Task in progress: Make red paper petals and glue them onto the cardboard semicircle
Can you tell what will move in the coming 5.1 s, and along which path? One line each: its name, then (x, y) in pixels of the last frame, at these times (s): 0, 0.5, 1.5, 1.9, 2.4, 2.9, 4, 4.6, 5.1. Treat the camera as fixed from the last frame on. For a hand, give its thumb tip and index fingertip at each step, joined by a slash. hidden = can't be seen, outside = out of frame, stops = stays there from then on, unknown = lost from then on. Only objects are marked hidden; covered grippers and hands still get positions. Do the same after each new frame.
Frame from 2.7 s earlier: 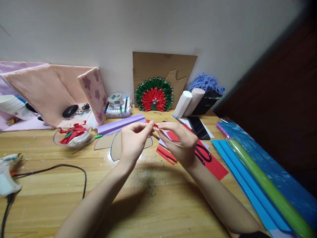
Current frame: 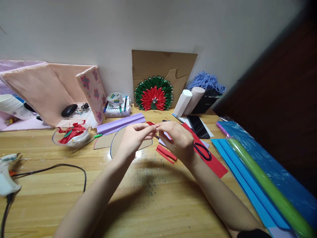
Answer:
left hand: (158, 126)/(158, 130) (155, 123)/(155, 130) (156, 123)/(156, 129) (155, 123)/(155, 128) (152, 120)/(152, 128) (154, 122)/(153, 129) (153, 121)/(150, 130) (153, 122)/(151, 130) (157, 126)/(155, 130)
right hand: (160, 132)/(154, 132) (160, 130)/(156, 127) (161, 127)/(158, 126) (160, 129)/(156, 127) (160, 129)/(157, 127) (157, 130)/(154, 127) (157, 131)/(153, 129) (156, 131)/(153, 129) (158, 130)/(154, 127)

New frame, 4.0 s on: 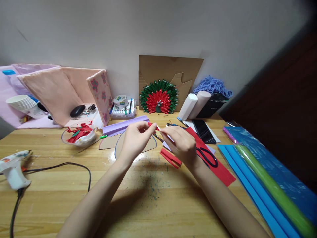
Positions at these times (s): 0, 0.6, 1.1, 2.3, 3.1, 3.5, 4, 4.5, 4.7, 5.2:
red paper petal: (152, 125) (151, 126) (154, 126) (151, 130) stops
left hand: (159, 124)/(156, 133) (159, 125)/(156, 133) (163, 129)/(161, 133) (161, 133)/(158, 132) (158, 132)/(156, 134) stops

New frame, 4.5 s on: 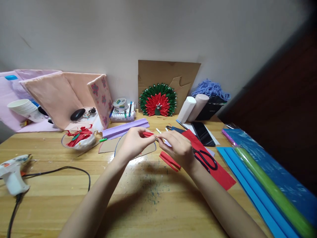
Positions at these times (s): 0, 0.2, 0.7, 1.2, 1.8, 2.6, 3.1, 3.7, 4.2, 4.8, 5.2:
red paper petal: (149, 134) (148, 135) (149, 135) (150, 132) (138, 148) (135, 158) (135, 158) (135, 157) (135, 154) stops
left hand: (157, 137)/(155, 140) (156, 137)/(155, 140) (158, 136)/(155, 140) (157, 136)/(156, 139) (137, 147)/(136, 155) (134, 161)/(136, 158) (133, 160)/(133, 160) (133, 159)/(130, 159) (131, 152)/(128, 155) (137, 151)/(137, 156) (137, 150)/(137, 156)
right hand: (161, 139)/(156, 138) (161, 139)/(156, 139) (161, 138)/(158, 140) (160, 138)/(158, 139) (149, 152)/(147, 154) (146, 158)/(143, 160) (145, 158)/(143, 161) (145, 158)/(142, 160) stops

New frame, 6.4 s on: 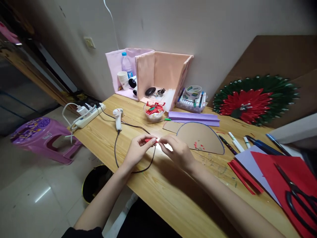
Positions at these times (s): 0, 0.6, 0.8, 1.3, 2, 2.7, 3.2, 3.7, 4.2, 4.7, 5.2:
red paper petal: (149, 140) (131, 141) (128, 141) (120, 140) (96, 138) (177, 131) (181, 137) (180, 136) (179, 135) (178, 134) (107, 129)
white hot glue gun: (118, 116) (118, 116) (118, 116) (118, 116) (118, 117) (232, 167) (224, 163) (224, 160) (225, 160) (228, 161) (156, 122)
left hand: (157, 140)/(157, 139) (140, 140)/(139, 141) (136, 140)/(135, 140) (128, 138)/(127, 140) (104, 135)/(105, 136) (185, 135)/(181, 135) (189, 140)/(186, 142) (187, 139)/(184, 140) (186, 139)/(183, 140) (185, 136)/(182, 136) (116, 128)/(115, 128)
right hand: (162, 144)/(159, 145) (142, 142)/(140, 145) (138, 141)/(136, 144) (129, 141)/(128, 142) (116, 123)/(119, 121) (221, 177)/(218, 176) (218, 172)/(218, 177) (218, 169)/(225, 179) (221, 170)/(230, 181) (223, 171)/(229, 180) (146, 131)/(146, 132)

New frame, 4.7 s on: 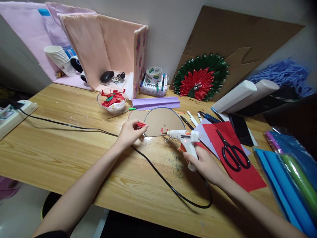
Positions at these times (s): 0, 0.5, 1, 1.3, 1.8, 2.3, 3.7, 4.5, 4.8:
red paper petal: (142, 125) (5, 152) (33, 143) (110, 132) (157, 131) (158, 131) (161, 132) stops
white hot glue gun: (187, 141) (110, 118) (61, 116) (61, 113) stops
left hand: (149, 126)/(147, 127) (28, 145)/(32, 144) (47, 138)/(56, 138) (119, 131)/(120, 133) (164, 132)/(161, 133) (163, 132)/(161, 134) (162, 132)/(158, 134) (158, 130)/(156, 132) (157, 130)/(155, 129)
right hand: (184, 152)/(188, 158) (91, 136)/(96, 135) (56, 129)/(58, 129) (133, 147)/(127, 139) (184, 158)/(178, 160) (185, 155)/(181, 157) (173, 136)/(168, 134) (168, 135)/(165, 135) (169, 134)/(165, 135)

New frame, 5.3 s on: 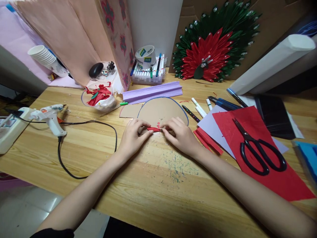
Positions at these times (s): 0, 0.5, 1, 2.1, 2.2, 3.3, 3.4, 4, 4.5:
left hand: (152, 131)/(151, 127) (150, 130)/(150, 130) (149, 130)/(149, 129) (146, 127)/(148, 129) (146, 127)/(147, 129) (150, 130)/(147, 128) stops

